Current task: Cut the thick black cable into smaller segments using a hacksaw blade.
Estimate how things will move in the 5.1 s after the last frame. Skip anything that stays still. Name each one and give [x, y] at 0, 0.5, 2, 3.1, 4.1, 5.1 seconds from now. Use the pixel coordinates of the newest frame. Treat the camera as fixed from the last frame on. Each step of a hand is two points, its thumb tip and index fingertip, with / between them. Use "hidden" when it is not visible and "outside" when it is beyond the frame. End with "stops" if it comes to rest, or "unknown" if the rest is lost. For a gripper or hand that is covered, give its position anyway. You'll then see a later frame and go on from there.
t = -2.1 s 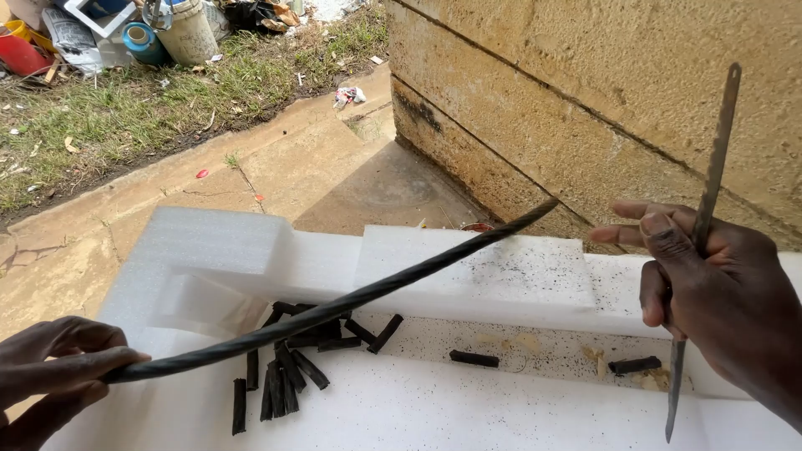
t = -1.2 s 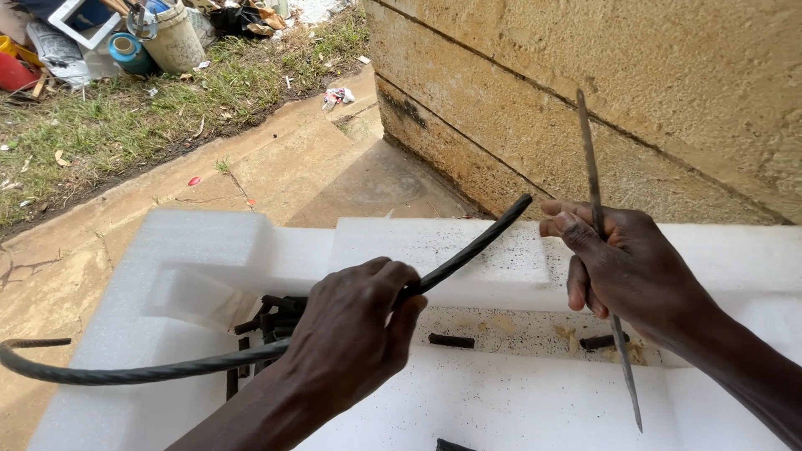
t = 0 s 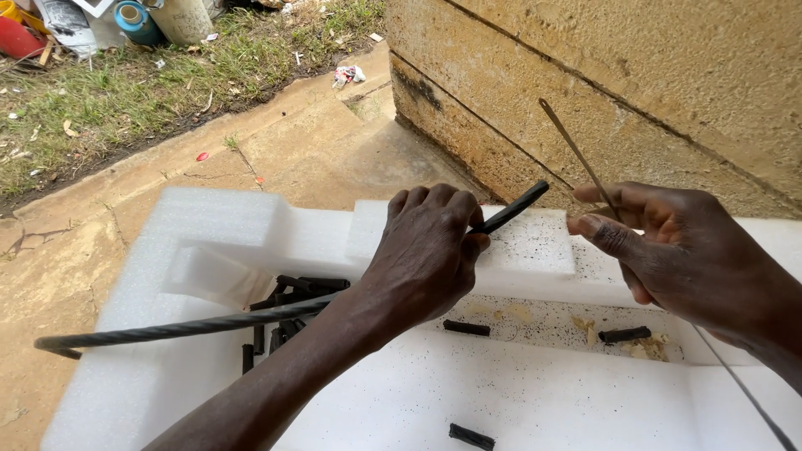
long thick black cable: [207, 326] [214, 319] [230, 302] [230, 293] [228, 299] [236, 303]
hacksaw blade: [652, 263] [632, 267] [573, 263] [570, 274] [587, 289] [631, 340]
left hand: [481, 239]/[475, 232] [474, 244]/[487, 231] [471, 242]/[486, 227] [463, 250]/[476, 233] [464, 260]/[472, 243] [471, 239]/[464, 238]
right hand: [576, 227]/[569, 202] [569, 215]/[545, 223] [549, 259]/[504, 206] [537, 263]/[497, 211] [558, 282]/[512, 229] [568, 286]/[523, 233]

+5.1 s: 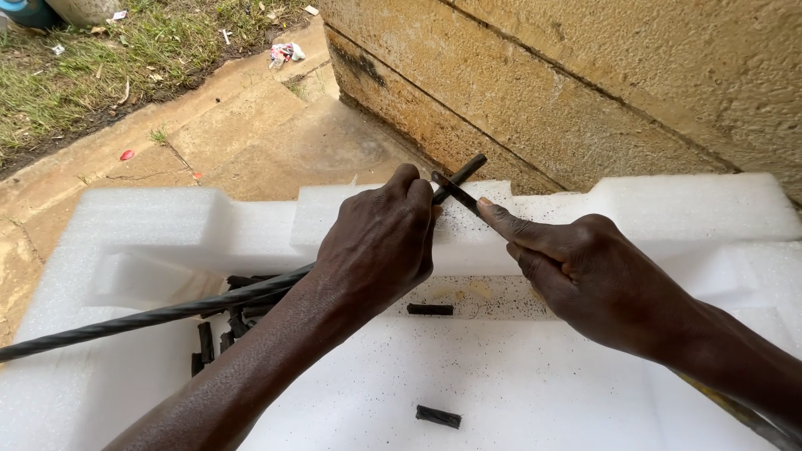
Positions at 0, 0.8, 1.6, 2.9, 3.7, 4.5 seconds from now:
long thick black cable: [169, 313] [168, 316] [168, 322] [168, 323] [177, 324] [167, 330]
hacksaw blade: [583, 298] [637, 248] [559, 272] [518, 243] [569, 292] [586, 266]
left hand: [423, 216]/[416, 215] [445, 222]/[429, 216] [423, 234]/[438, 191] [421, 232]/[431, 215] [430, 233]/[435, 227] [451, 225]/[429, 220]
right hand: [521, 253]/[473, 204] [591, 187]/[562, 194] [521, 251]/[481, 202] [495, 232]/[457, 192] [543, 274]/[496, 217] [537, 243]/[508, 185]

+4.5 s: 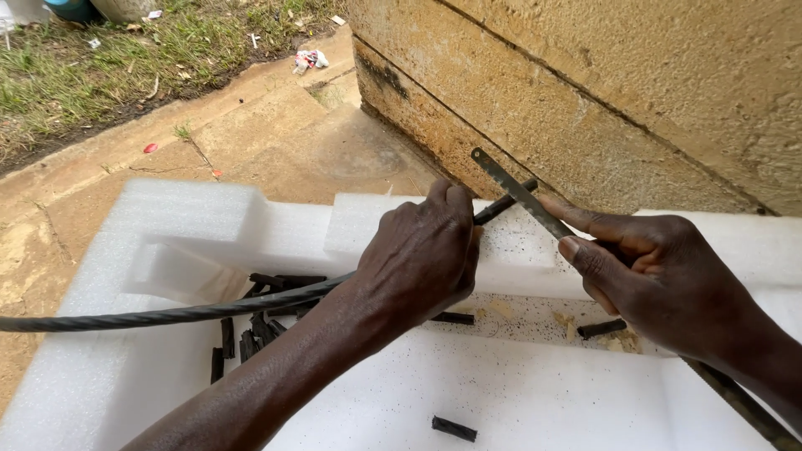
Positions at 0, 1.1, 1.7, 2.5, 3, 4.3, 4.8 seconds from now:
long thick black cable: [200, 312] [209, 310] [214, 310] [217, 306] [212, 305] stops
hacksaw blade: [614, 278] [587, 288] [558, 259] [603, 297] [608, 310] [594, 301] [617, 329]
left hand: [478, 231]/[456, 224] [459, 246]/[461, 217] [477, 243]/[469, 233] [465, 254]/[470, 240] [474, 244]/[464, 238] [468, 256]/[469, 242] [473, 243]/[461, 243]
right hand: [565, 252]/[538, 194] [562, 277]/[518, 216] [538, 254]/[498, 208] [573, 283]/[534, 233] [584, 307]/[539, 247] [568, 300]/[527, 241] [585, 325]/[550, 265]

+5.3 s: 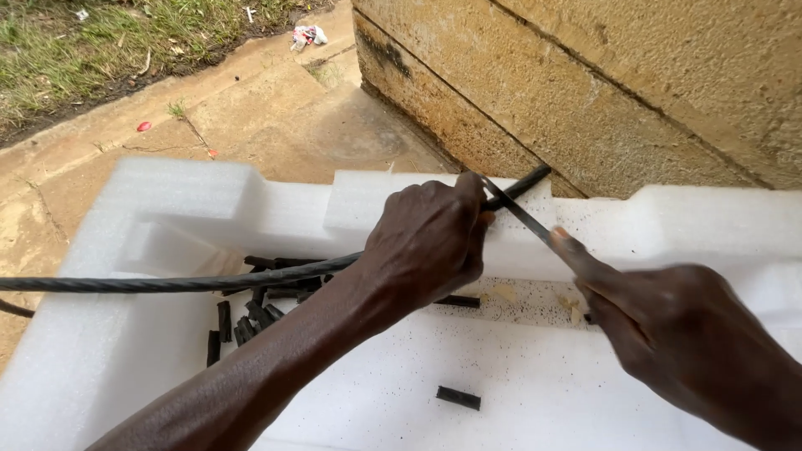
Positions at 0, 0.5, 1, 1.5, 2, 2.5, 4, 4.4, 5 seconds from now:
long thick black cable: [207, 283] [212, 286] [214, 284] [211, 281] [209, 278] [213, 279] [193, 306] [193, 313] [194, 319]
hacksaw blade: [614, 298] [590, 270] [568, 252] [563, 248] [594, 270] [617, 284] [598, 247] [604, 245] [601, 288]
left hand: [479, 216]/[464, 216] [486, 221]/[473, 218] [484, 223]/[475, 214] [478, 233]/[474, 222] [482, 226]/[475, 214] [489, 229]/[476, 218] [511, 194]/[482, 228] [508, 201]/[486, 229] [504, 198]/[480, 227]
right hand: [587, 295]/[548, 230] [566, 270]/[530, 207] [548, 254]/[509, 201] [546, 250]/[498, 195] [568, 268]/[528, 210] [591, 289]/[554, 228] [550, 222]/[591, 263] [568, 217]/[550, 150] [570, 264]/[532, 204]

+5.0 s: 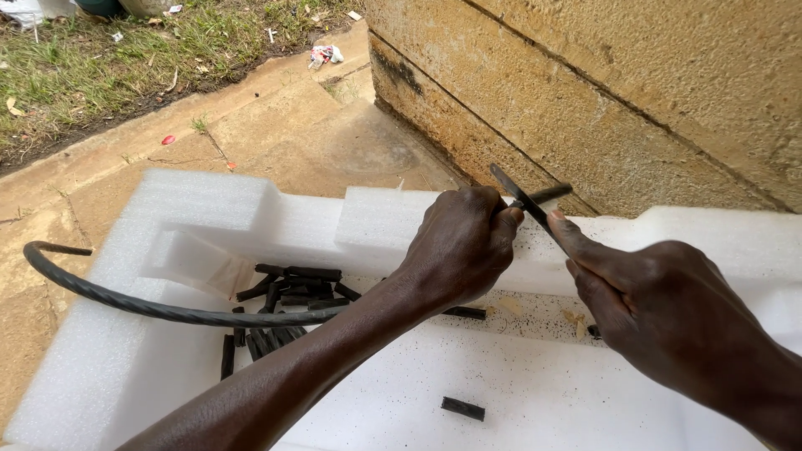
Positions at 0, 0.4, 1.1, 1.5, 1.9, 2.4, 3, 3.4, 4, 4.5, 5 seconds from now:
long thick black cable: [219, 318] [220, 321] [219, 319] [213, 316] [212, 326] [208, 327] [202, 337] [204, 343] [218, 333] [232, 322] [226, 334]
hacksaw blade: [614, 301] [604, 277] [617, 290] [584, 271] [623, 301] [607, 289] [625, 274] [627, 273] [611, 274] [639, 321] [614, 298]
left hand: [518, 210]/[493, 238] [523, 222]/[494, 251] [520, 221]/[491, 248] [510, 223]/[485, 244] [513, 207]/[485, 242] [526, 216]/[486, 244] [506, 203]/[504, 230] [516, 206]/[503, 237] [525, 259]/[508, 254] [520, 266]/[513, 259] [510, 254]/[508, 242]
right hand: [583, 276]/[545, 217] [565, 252]/[528, 206] [585, 280]/[545, 221] [548, 248]/[508, 199] [595, 287]/[552, 225] [546, 244]/[520, 191] [558, 243]/[557, 265] [567, 235]/[603, 273] [570, 265]/[542, 203] [607, 319]/[572, 254] [582, 290]/[548, 224]

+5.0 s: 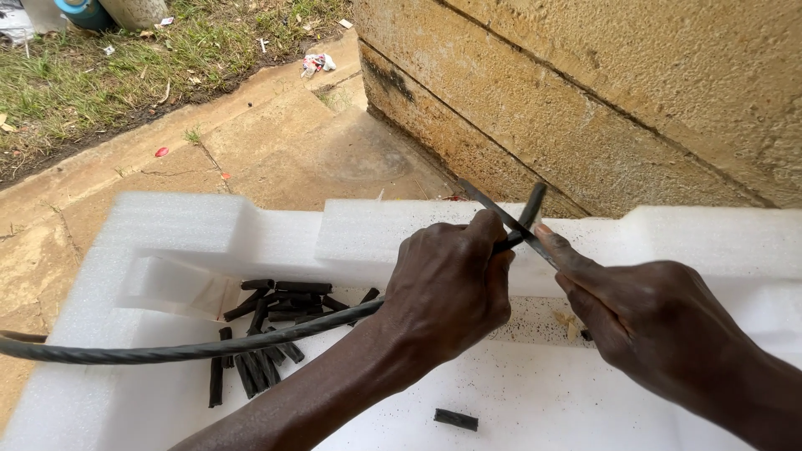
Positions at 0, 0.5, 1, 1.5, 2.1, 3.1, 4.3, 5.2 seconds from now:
long thick black cable: [213, 350] [220, 300] [222, 300] [208, 300] [204, 307] [191, 333] [152, 410] [158, 414]
hacksaw blade: [601, 298] [609, 309] [592, 292] [650, 242] [571, 297] [609, 275] [538, 287] [620, 256]
left hand: [498, 258]/[495, 246] [477, 263]/[483, 252] [487, 250]/[487, 237] [506, 252]/[507, 258] [503, 238]/[498, 267] [484, 244]/[486, 256] [484, 225]/[488, 233] [485, 219]/[492, 228]
right hand: [570, 291]/[534, 227] [582, 303]/[542, 242] [571, 289]/[531, 231] [584, 204]/[592, 226] [513, 263]/[495, 307] [574, 254]/[546, 189] [522, 276]/[504, 207] [547, 235]/[562, 217]

